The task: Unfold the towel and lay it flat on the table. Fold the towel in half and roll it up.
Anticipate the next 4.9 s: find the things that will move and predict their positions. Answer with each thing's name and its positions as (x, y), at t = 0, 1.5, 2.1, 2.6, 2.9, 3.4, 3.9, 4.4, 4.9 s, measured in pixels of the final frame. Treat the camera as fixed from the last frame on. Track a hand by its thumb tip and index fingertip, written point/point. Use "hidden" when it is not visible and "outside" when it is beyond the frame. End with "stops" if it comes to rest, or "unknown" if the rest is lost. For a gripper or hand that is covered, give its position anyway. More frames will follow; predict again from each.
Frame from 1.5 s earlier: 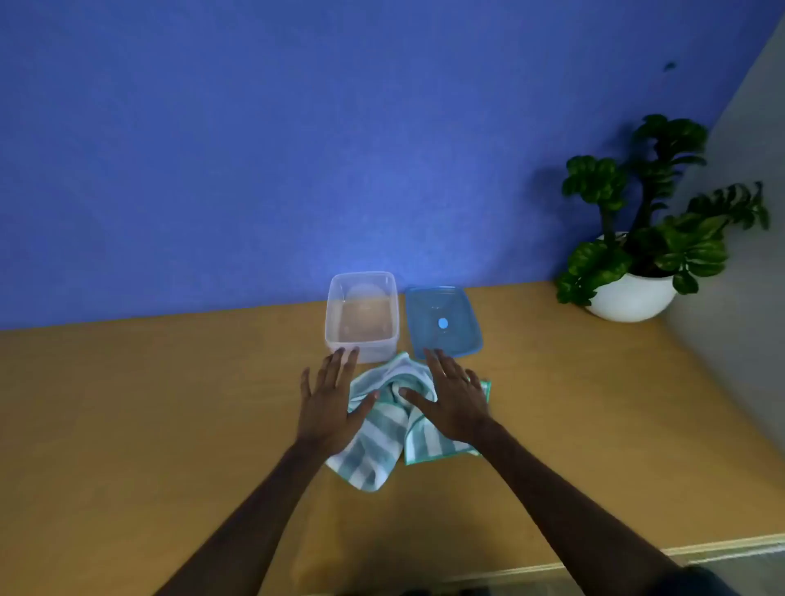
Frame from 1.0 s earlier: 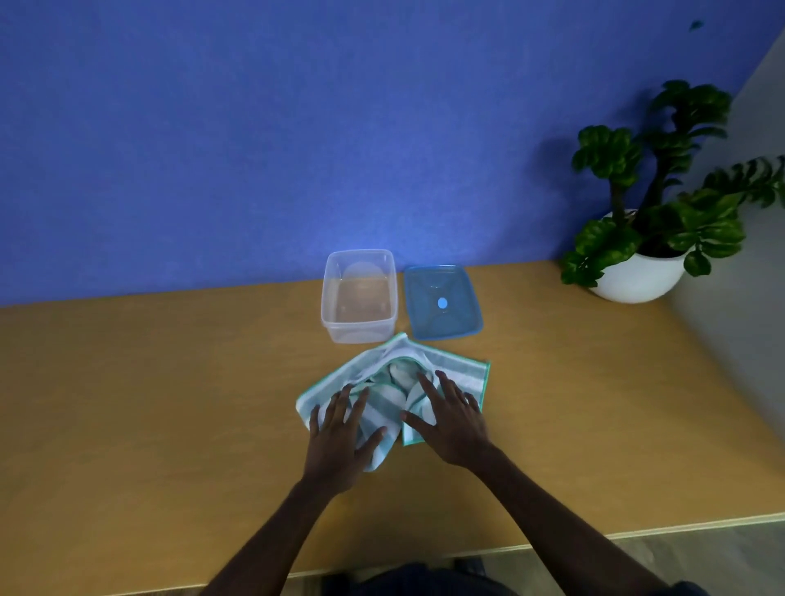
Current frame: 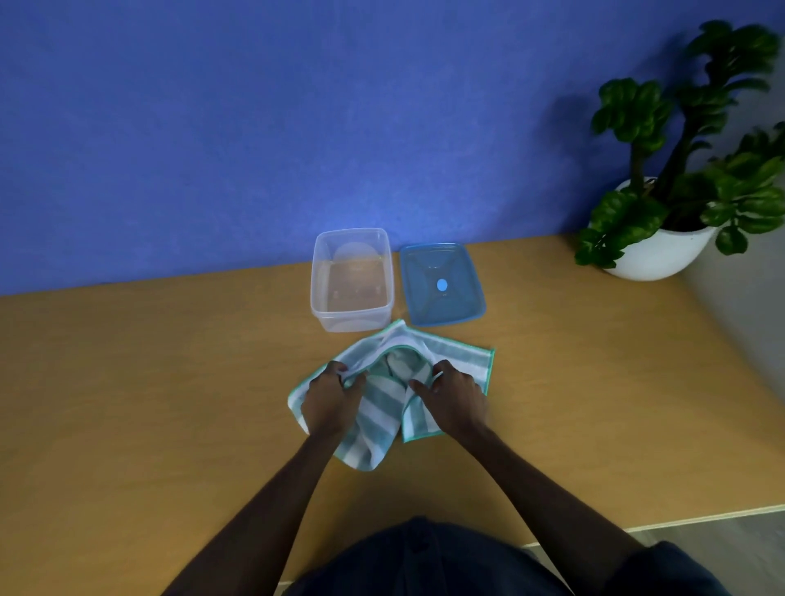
green and white striped towel: (390, 390) (402, 318) (417, 364) (423, 421) (426, 425) (424, 424) (415, 422) (421, 434) (366, 421)
left hand: (362, 371)/(346, 369) (228, 303)/(230, 296) (242, 427)/(255, 408) (259, 539)/(271, 528) (279, 520)/(281, 502) (319, 517)/(322, 484) (521, 398)/(491, 428) (486, 325)/(476, 331) (388, 295)/(388, 302)
right hand: (411, 379)/(431, 377) (566, 258)/(560, 255) (596, 391)/(588, 382) (596, 506)/(593, 489) (583, 486)/(595, 475) (589, 486)/(603, 492) (555, 463)/(553, 444) (498, 482)/(493, 476) (369, 497)/(369, 484)

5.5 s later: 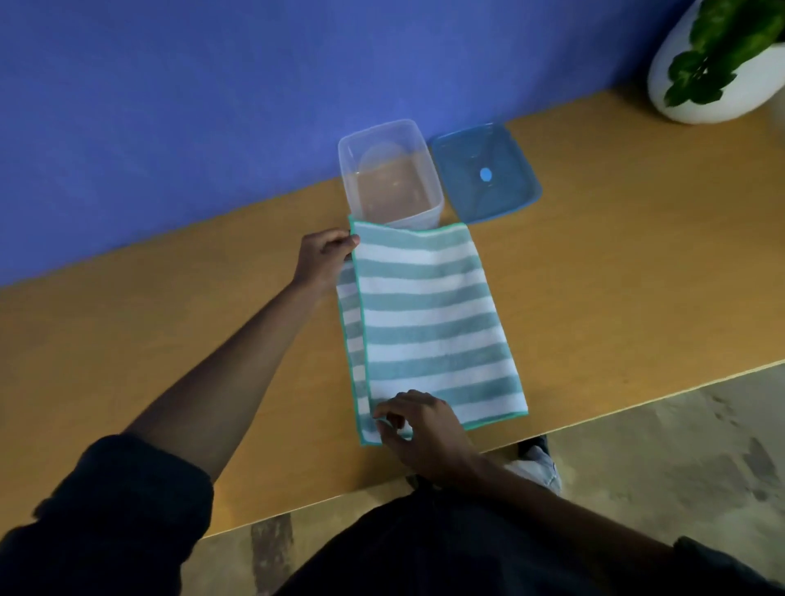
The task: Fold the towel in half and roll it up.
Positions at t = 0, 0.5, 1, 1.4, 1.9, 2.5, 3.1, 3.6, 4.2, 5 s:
green and white striped towel: (426, 324) (422, 325) (417, 325) (412, 329) (410, 332) (417, 338) (434, 351) (416, 323) (408, 311) (408, 305)
left hand: (357, 240)/(359, 245) (341, 258)/(340, 262) (336, 256)/(335, 265) (327, 272)/(327, 279) (342, 318)/(321, 302) (370, 431)/(363, 441) (360, 439)/(366, 424) (335, 330)/(331, 352) (328, 295)/(329, 305) (361, 299)/(341, 285)
right hand: (381, 424)/(376, 420) (369, 429)/(368, 427) (364, 431)/(370, 433) (361, 437)/(367, 433) (366, 443)/(365, 430) (506, 394)/(520, 371) (557, 391)/(546, 381) (495, 275)/(494, 274) (463, 247)/(461, 250) (479, 257)/(479, 263)

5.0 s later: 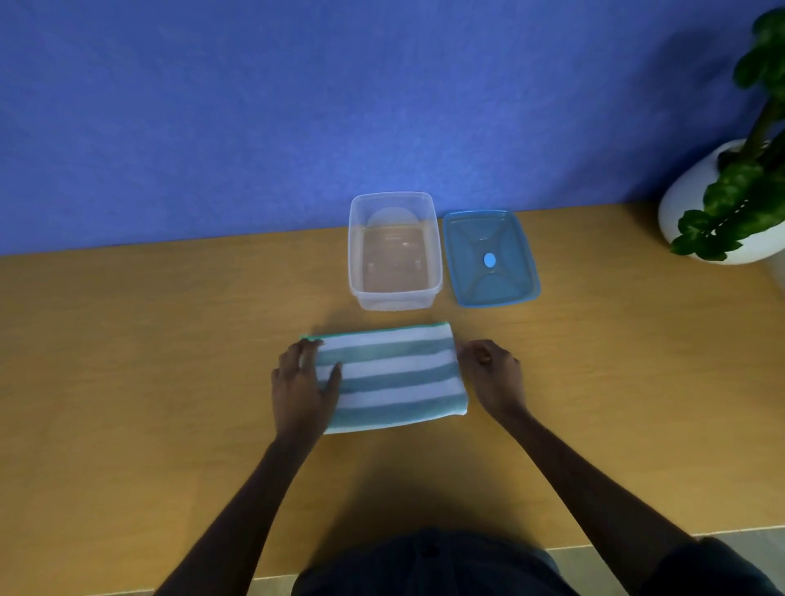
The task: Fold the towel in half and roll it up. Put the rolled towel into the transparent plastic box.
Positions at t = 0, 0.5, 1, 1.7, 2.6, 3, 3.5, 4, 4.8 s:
green and white striped towel: (385, 377) (385, 377) (379, 381) (374, 391) (332, 388) (343, 392) (343, 392) (345, 391) (388, 306)
left hand: (336, 365)/(319, 345) (397, 420)/(387, 376) (447, 397)/(427, 382) (431, 353)/(418, 364) (307, 369)/(303, 372) (332, 386)/(331, 353) (332, 385)/(317, 350) (313, 401)/(302, 385) (360, 321)/(360, 308)
right hand: (463, 349)/(463, 352) (462, 411)/(456, 410) (446, 412)/(462, 404) (406, 419)/(409, 402) (293, 441)/(294, 422) (339, 393)/(350, 352) (345, 393)/(369, 345) (361, 395)/(370, 388) (425, 313)/(419, 298)

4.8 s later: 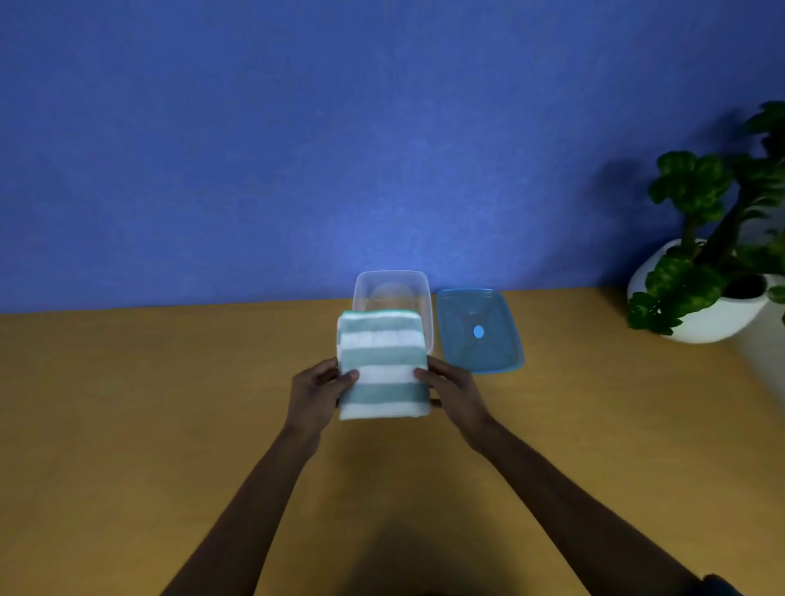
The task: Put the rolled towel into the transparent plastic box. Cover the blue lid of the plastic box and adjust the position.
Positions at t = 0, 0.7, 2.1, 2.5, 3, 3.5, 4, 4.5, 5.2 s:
green and white striped towel: (383, 365) (395, 310) (413, 404) (414, 412) (414, 412) (414, 412) (414, 412) (414, 412) hidden
transparent plastic box: (392, 307) (392, 307) (412, 395) stops
blue plastic lid: (478, 331) (478, 331) (478, 331) (478, 331) (479, 330) (484, 310) (444, 326) (440, 375) (414, 391)
left hand: (357, 377)/(357, 365) (375, 309)/(364, 305) (371, 414)/(363, 401) (368, 391)/(353, 371) (374, 377)/(369, 361) (418, 343)/(414, 333) (468, 331)/(463, 337) (413, 387)/(421, 368) (384, 404)/(363, 380)
right hand: (415, 373)/(410, 359) (419, 312)/(430, 309) (452, 405)/(457, 399) (509, 364)/(529, 358) (512, 361)/(525, 357) (518, 332)/(524, 315) (484, 376)/(472, 347) (471, 376)/(480, 362) (438, 399)/(460, 371)

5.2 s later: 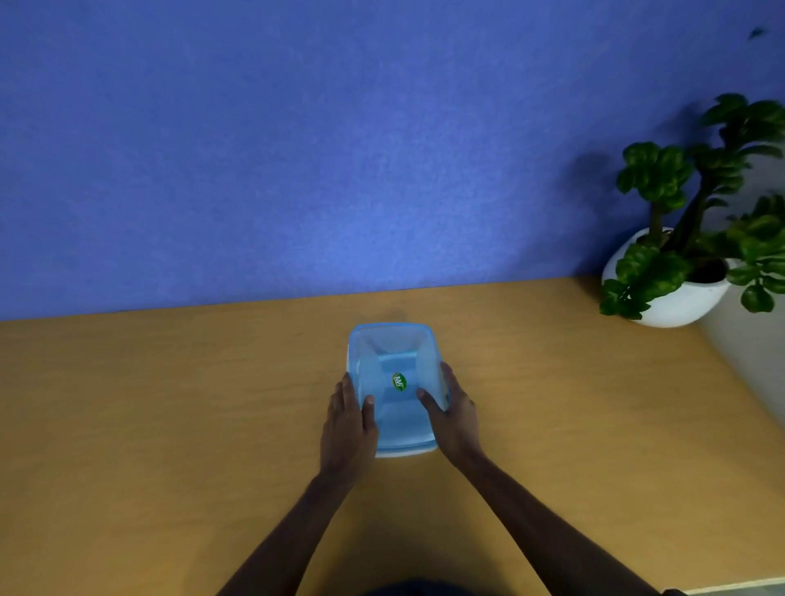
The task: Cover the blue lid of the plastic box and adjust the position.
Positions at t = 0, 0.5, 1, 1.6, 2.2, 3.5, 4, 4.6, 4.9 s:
left hand: (367, 398)/(346, 376) (357, 391)/(345, 376) (366, 404)/(345, 380) (370, 413)/(342, 387) (359, 411)/(335, 388) (352, 339)/(355, 340) (352, 339)/(362, 348) (348, 338)/(354, 355) (349, 336)/(359, 348)
right hand: (420, 391)/(441, 363) (409, 383)/(435, 360) (416, 387)/(438, 361) (421, 392)/(441, 365) (408, 393)/(428, 365) (403, 398)/(434, 363) (420, 333)/(411, 346) (419, 334)/(413, 347) (419, 330)/(412, 339)

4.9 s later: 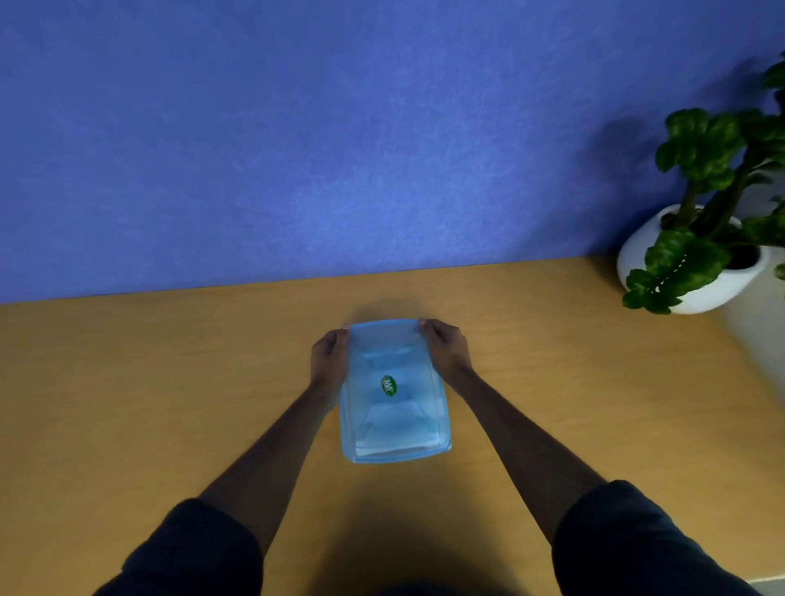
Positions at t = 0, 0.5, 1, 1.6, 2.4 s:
transparent plastic box: (392, 392) (392, 392) (392, 384) (388, 312) (390, 307)
blue plastic lid: (391, 388) (390, 389) (390, 376) (386, 303) (387, 295)
left hand: (346, 327)/(357, 340) (352, 395)/(340, 379) (359, 419)/(341, 392) (359, 339)/(345, 322) (364, 300)/(326, 270)
right hand: (422, 321)/(414, 330) (427, 389)/(437, 363) (431, 413)/(441, 379) (421, 331)/(430, 309) (420, 287)/(448, 250)

